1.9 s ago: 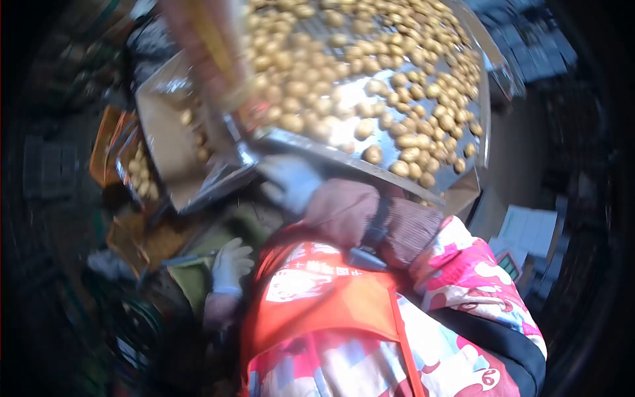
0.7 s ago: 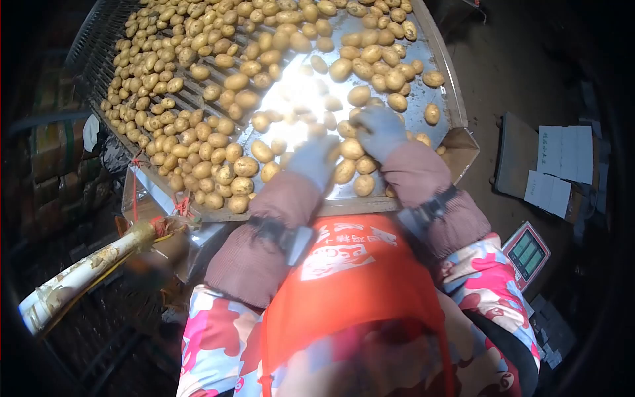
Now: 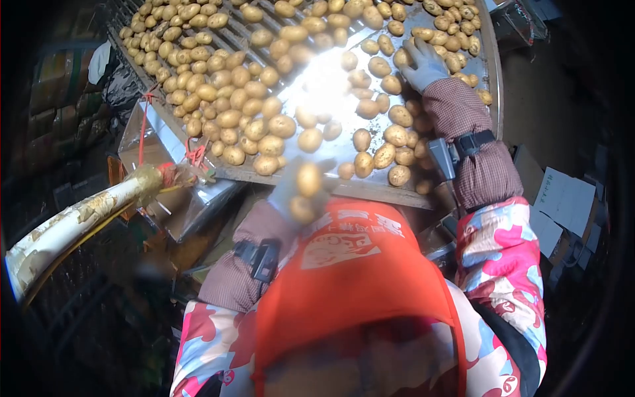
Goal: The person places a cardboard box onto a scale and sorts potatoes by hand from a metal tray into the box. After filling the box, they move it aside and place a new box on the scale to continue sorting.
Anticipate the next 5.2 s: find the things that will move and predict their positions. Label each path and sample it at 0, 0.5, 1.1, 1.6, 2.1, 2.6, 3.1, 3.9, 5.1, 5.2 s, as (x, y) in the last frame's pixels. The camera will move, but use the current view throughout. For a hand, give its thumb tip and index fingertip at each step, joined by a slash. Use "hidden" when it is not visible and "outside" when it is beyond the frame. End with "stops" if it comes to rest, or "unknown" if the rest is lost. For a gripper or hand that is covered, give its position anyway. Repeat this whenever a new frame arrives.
handful of yellow potatoes: hidden hidden hidden hidden hidden hidden (355, 157) (203, 217) hidden hidden
left hand: (300, 158)/(329, 168) (159, 210)/(171, 199) (311, 95)/(316, 82) (310, 154)/(336, 158) (175, 203)/(186, 194) (384, 156)/(394, 165) (347, 123)/(374, 122) (186, 211)/(194, 195) (259, 176)/(276, 171) (267, 174)/(277, 167)
right hand: (405, 66)/(406, 38) (442, 158)/(440, 136) (391, 136)/(395, 127) (423, 183)/(425, 171) (445, 138)/(451, 126) (463, 105)/(472, 85) (409, 87)/(409, 67) (351, 92)/(349, 76) (236, 120)/(242, 103) (235, 117)/(241, 101)

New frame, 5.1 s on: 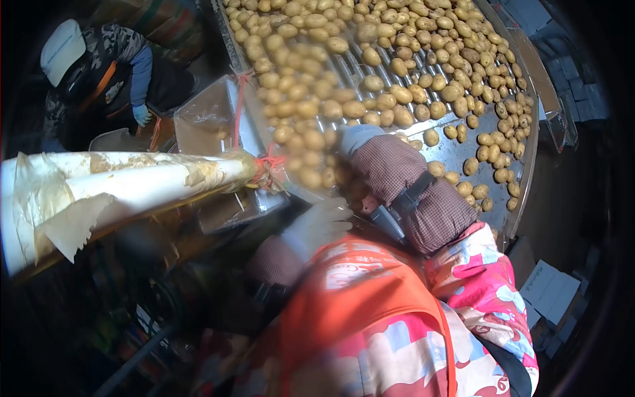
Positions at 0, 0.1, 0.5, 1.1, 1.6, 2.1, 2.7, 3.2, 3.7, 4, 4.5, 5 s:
handful of yellow potatoes: hidden hidden hidden hidden (375, 172) (385, 206) (318, 232) (187, 238) hidden hidden hidden hidden
yellow potato: hidden hidden hidden hidden hidden hidden hidden (375, 193) (251, 227) (172, 256) hidden hidden
left hand: (325, 205)/(343, 207) (331, 205)/(344, 203) (365, 190)/(369, 176) (341, 120)/(339, 105) (379, 156)/(402, 165) (390, 184)/(406, 187) (305, 208)/(331, 201) (170, 232)/(177, 221) (218, 216)/(230, 209) (185, 238)/(195, 230) (279, 225)/(287, 217) (372, 189)/(374, 179)
right hand: (339, 151)/(343, 136) (341, 148)/(346, 134) (358, 188)/(349, 173) (359, 115)/(360, 113) (421, 160)/(418, 151) (430, 151)/(431, 129) (388, 217)/(385, 206) (385, 199)/(375, 187) (244, 236)/(239, 219) (264, 245)/(254, 226) (372, 254)/(372, 231) (392, 201)/(386, 184)

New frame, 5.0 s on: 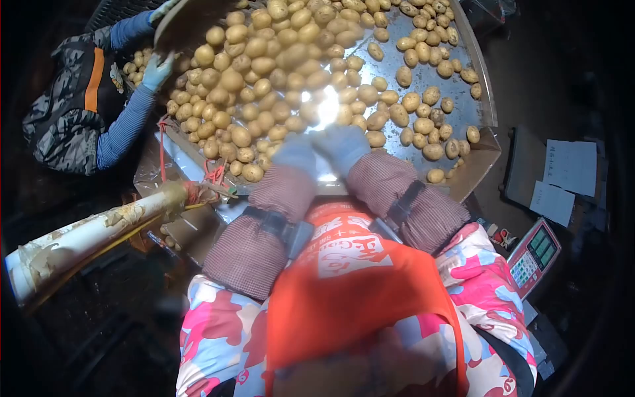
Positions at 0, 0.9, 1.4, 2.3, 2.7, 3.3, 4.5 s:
pair of yellow potatoes: hidden (285, 183) (193, 248) hidden hidden hidden hidden
left hand: (308, 152)/(307, 141) (275, 167)/(295, 158) (203, 231)/(199, 223) (402, 163)/(400, 155) (359, 154)/(364, 157) (323, 163)/(311, 144) (212, 289)/(215, 283)
right hand: (332, 152)/(318, 139) (331, 131)/(329, 118) (360, 114)/(351, 100) (443, 161)/(445, 146) (386, 109)/(381, 98) (309, 51)/(300, 27) (296, 91)/(300, 67)

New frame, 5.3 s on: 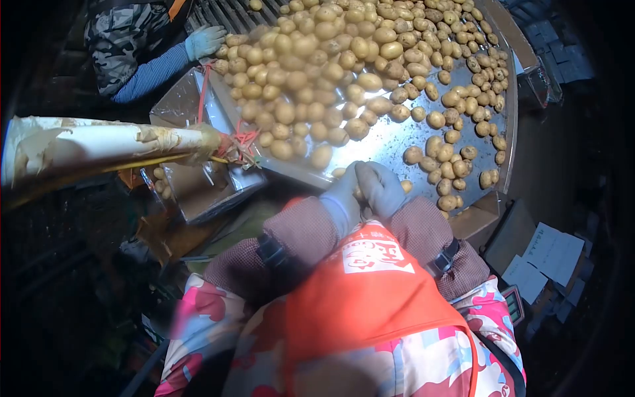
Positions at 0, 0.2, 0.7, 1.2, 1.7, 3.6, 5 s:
pair of round yellow potatoes: hidden (358, 185) (327, 175) (220, 198) hidden hidden hidden
left hand: (358, 167)/(374, 174) (355, 158)/(367, 166) (342, 153)/(348, 142) (204, 182)/(227, 171) (278, 174)/(296, 171) (166, 223)/(165, 220) (329, 148)/(346, 165)
right hand: (356, 179)/(354, 169) (363, 133)/(364, 127) (367, 131)/(369, 110) (380, 99)/(378, 76) (455, 39)/(473, 31) (285, 181)/(271, 173) (430, 173)/(432, 167)

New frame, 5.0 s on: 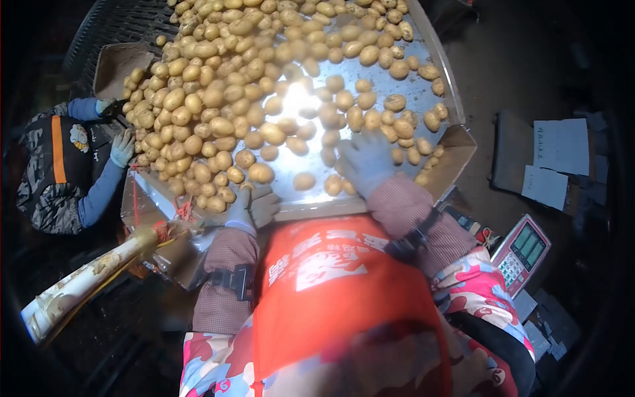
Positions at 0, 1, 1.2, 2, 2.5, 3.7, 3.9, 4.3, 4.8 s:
pair of yellow potatoes: hidden (262, 175) (266, 186) (282, 236) (183, 269) hidden hidden hidden hidden
left hand: (244, 185)/(269, 190) (244, 167)/(256, 168) (278, 156)/(292, 160) (290, 216)/(299, 201) (173, 267)/(179, 255) (171, 281)/(175, 275) (205, 249)/(218, 244) (238, 191)/(255, 193) (232, 187)/(254, 192)
right hand: (348, 156)/(347, 148) (391, 173)/(397, 153) (370, 159)/(378, 142) (350, 163)/(359, 144) (263, 201)/(251, 195) (256, 208)/(254, 196) (295, 192)/(295, 171) (393, 94)/(399, 77) (320, 87)/(321, 76)

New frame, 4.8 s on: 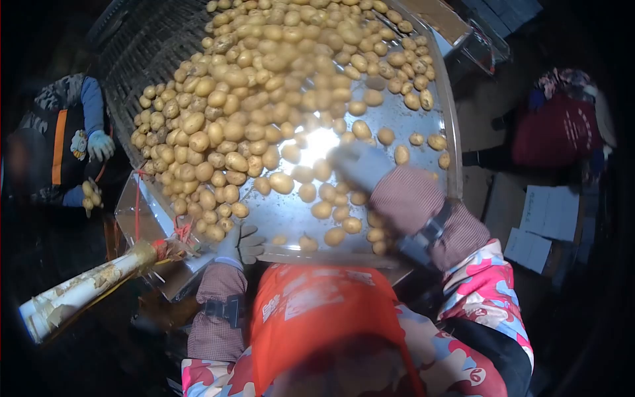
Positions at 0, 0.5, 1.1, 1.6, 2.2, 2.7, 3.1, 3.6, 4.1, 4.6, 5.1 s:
left hand: (236, 221)/(255, 229) (235, 220)/(254, 229) (295, 247)/(297, 229) (276, 237)/(293, 239) (278, 245)/(296, 251) (287, 243)/(295, 246) (282, 239)/(291, 242) (237, 221)/(257, 224) (243, 216)/(262, 226) stops
right hand: (341, 152)/(343, 138) (362, 106)/(364, 97) (281, 260)/(284, 236) (278, 264)/(278, 248) (288, 279)/(291, 263) (297, 289)/(298, 281) (296, 270)/(298, 263) (344, 218)/(349, 197) (354, 152)/(364, 129) (399, 228)/(401, 211) (410, 181)/(415, 169)

